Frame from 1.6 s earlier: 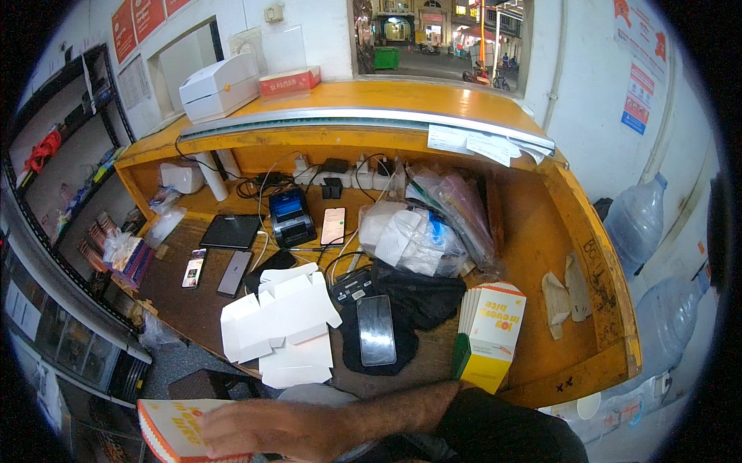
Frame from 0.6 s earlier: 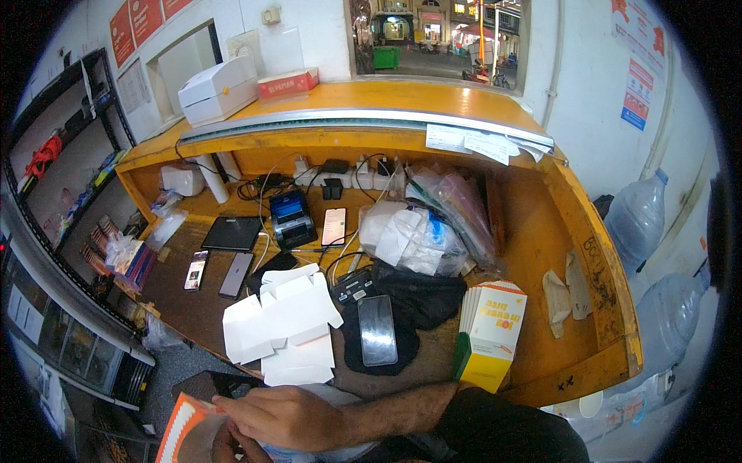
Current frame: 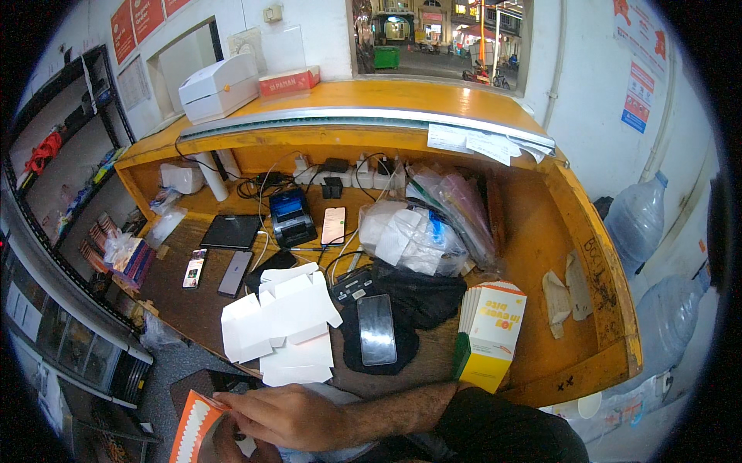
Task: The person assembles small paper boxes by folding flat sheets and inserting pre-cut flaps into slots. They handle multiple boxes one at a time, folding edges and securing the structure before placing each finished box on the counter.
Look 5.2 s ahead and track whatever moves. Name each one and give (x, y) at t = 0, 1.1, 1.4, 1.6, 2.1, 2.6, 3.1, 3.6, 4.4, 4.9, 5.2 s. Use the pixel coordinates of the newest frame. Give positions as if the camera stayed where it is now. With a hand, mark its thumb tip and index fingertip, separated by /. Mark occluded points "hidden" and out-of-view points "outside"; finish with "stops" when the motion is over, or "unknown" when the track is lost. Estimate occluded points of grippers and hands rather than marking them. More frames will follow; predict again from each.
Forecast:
printed paper burger box: (206, 431) (229, 427) (231, 400) (227, 412) (187, 419) (197, 440) (211, 456) (220, 458) (226, 451) (218, 453) (211, 431)
left hand: (251, 422)/(230, 417) (235, 419)/(222, 408) (235, 412)/(216, 399) (217, 418)/(200, 408) (223, 421)/(208, 415) (233, 424)/(209, 420) (234, 429)/(217, 421) (249, 431)/(223, 421) (255, 439)/(222, 429) (213, 446)/(201, 433) (213, 444)/(202, 431)
right hand: (240, 426)/(219, 389) (245, 416)/(247, 406) (247, 415)/(224, 381) (280, 460)/(225, 400) (247, 420)/(233, 405) (238, 417)/(233, 409) (238, 418)/(233, 411) (240, 420)/(236, 415) (247, 424)/(244, 419) (242, 451)/(235, 439) (240, 446)/(230, 437)

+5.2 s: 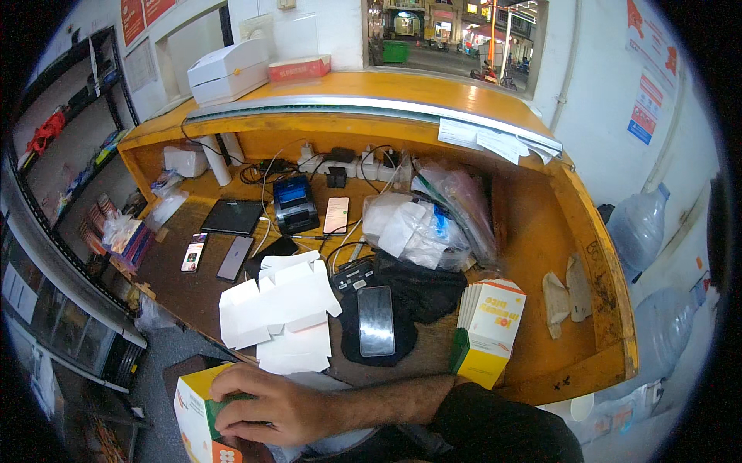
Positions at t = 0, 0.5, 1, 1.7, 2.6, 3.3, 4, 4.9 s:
printed paper burger box: (206, 417) (189, 433) (196, 422) (195, 416) (192, 412) (196, 423) (201, 411) (178, 398)
left hand: (206, 431)/(196, 417) (205, 412)/(191, 400) (255, 402)/(250, 408) (240, 401)/(237, 395) (222, 407)/(214, 386) (219, 430)/(210, 417) (232, 417)/(197, 408) (222, 412)/(209, 410)
right hand: (236, 433)/(227, 424) (237, 412)/(215, 386) (237, 377)/(233, 367) (238, 389)/(240, 385) (229, 405)/(229, 398) (244, 446)/(224, 441) (245, 416)/(215, 391) (239, 410)/(230, 396)

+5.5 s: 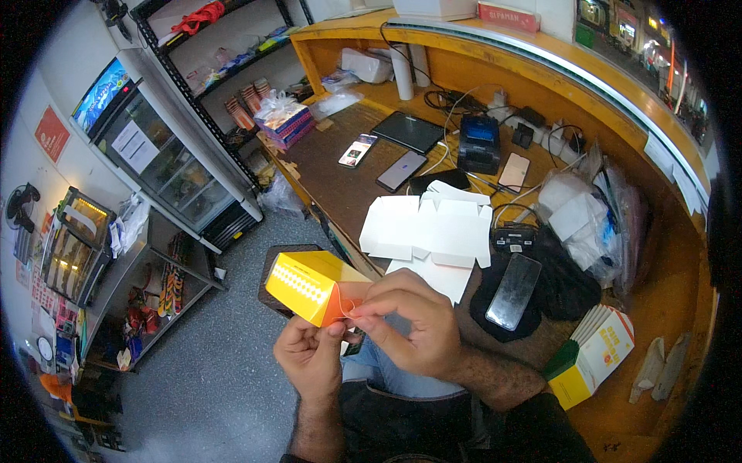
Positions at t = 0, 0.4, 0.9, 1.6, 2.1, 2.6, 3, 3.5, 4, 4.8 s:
printed paper burger box: (315, 289) (324, 295) (336, 293) (331, 301) (329, 315) (315, 294) (304, 287) (316, 308) (319, 303) (324, 315)
left hand: (334, 324)/(328, 311) (344, 320)/(336, 308) (348, 322)/(338, 311) (351, 333)/(336, 300) (336, 338)/(327, 300) (274, 309)/(277, 298) (361, 344)/(323, 282) (349, 321)/(326, 294) (346, 318)/(341, 313) (347, 329)/(336, 299)
right hand: (362, 323)/(362, 314) (367, 317)/(368, 308) (373, 315)/(372, 304) (362, 336)/(359, 320) (356, 354)/(340, 343) (364, 337)/(352, 288) (354, 333)/(349, 291) (357, 315)/(352, 288) (360, 313)/(362, 309) (363, 329)/(363, 316)

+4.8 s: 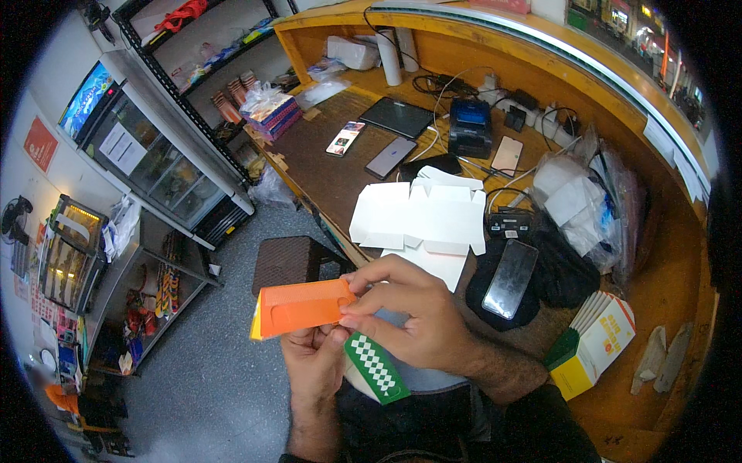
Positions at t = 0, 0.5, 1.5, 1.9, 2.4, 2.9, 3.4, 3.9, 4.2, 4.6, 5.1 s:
printed paper burger box: (313, 315) (285, 331) (334, 303) (313, 346) (325, 356) (318, 355) (318, 391) (351, 426) (394, 401) (596, 352) (574, 336)
stack of folded paper boxes: (591, 344) (591, 344) (591, 344) (591, 344) (591, 344) (591, 344) (591, 344) (591, 344) (591, 344) (591, 344) (569, 336)
left hand: (338, 328)/(326, 297) (332, 327)/(306, 303) (372, 372)/(315, 319) (274, 328)/(280, 301) (268, 335)/(269, 307) (212, 332)/(229, 345) (219, 338)/(242, 358) (285, 336)/(290, 335) (313, 310)/(361, 312) (312, 320)/(343, 321) (317, 332)/(335, 331)
right hand: (354, 328)/(353, 315) (348, 341)/(345, 326) (344, 356)/(336, 272) (359, 383)/(312, 329) (332, 367)/(352, 358) (322, 361)/(296, 317) (336, 396)/(318, 368) (367, 424)/(331, 404) (447, 395)/(407, 384) (564, 371)/(587, 362) (575, 316)/(588, 313)

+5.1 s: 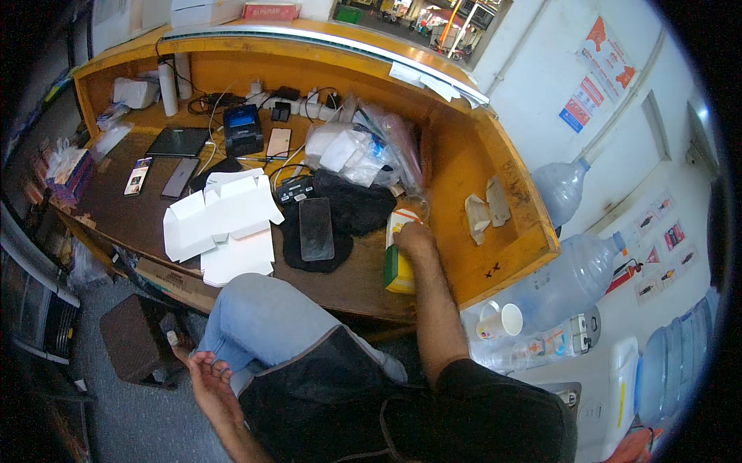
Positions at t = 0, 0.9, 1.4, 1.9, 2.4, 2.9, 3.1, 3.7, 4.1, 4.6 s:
printed paper burger box: (401, 252) (403, 258) (414, 253) (415, 245) stops
flat die-cut paper box sheet: (221, 214) (221, 214) (221, 214) (218, 215) (112, 258) (106, 336) (100, 267) (80, 295) (84, 364) (90, 339)
left hand: (188, 363)/(201, 354) (199, 364)/(213, 355) outside outside/(277, 451) (171, 378)/(156, 332) (145, 377)/(129, 366) (146, 361)/(104, 384) (188, 339)/(178, 340) (179, 347)/(178, 340) (178, 336)/(184, 334)
right hand: (392, 238)/(403, 232) (389, 238)/(396, 214) (405, 221)/(417, 199) (256, 236)/(241, 214) (177, 301)/(161, 287) (175, 307)/(152, 279) (173, 280)/(164, 271) (174, 303)/(155, 300) (192, 339)/(161, 316) (193, 313)/(181, 305)

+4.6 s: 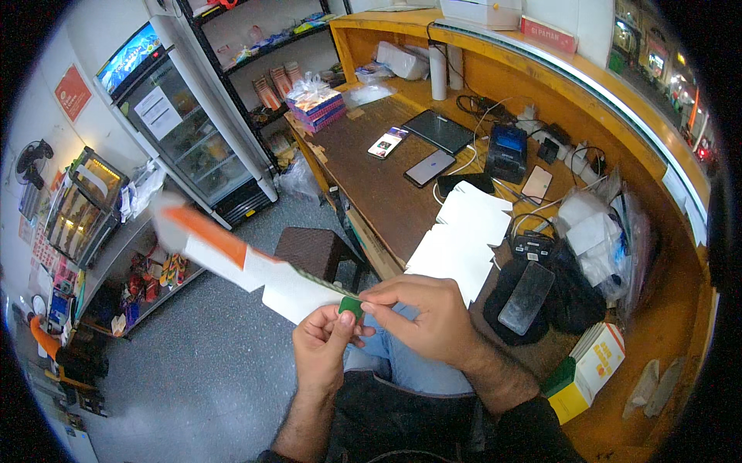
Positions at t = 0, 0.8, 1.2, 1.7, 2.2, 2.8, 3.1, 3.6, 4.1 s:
flat die-cut paper box sheet: (261, 269) (253, 296) (256, 291) (259, 288) (255, 302) (241, 318) (284, 315) (303, 321) (312, 330)
left hand: (346, 314)/(353, 313) (346, 319)/(356, 322) (355, 319)/(362, 314) (357, 318)/(363, 308) (353, 318)/(353, 302) (327, 312)/(321, 297) (339, 318)/(344, 307) (325, 320)/(331, 316) (315, 328)/(321, 327)
right hand: (375, 313)/(369, 301) (373, 315)/(366, 304) (376, 314)/(374, 302) (378, 316)/(377, 306) (376, 317)/(372, 306) (363, 331)/(363, 319) (365, 332)/(367, 324) (365, 367)/(370, 360) (359, 373)/(354, 365)

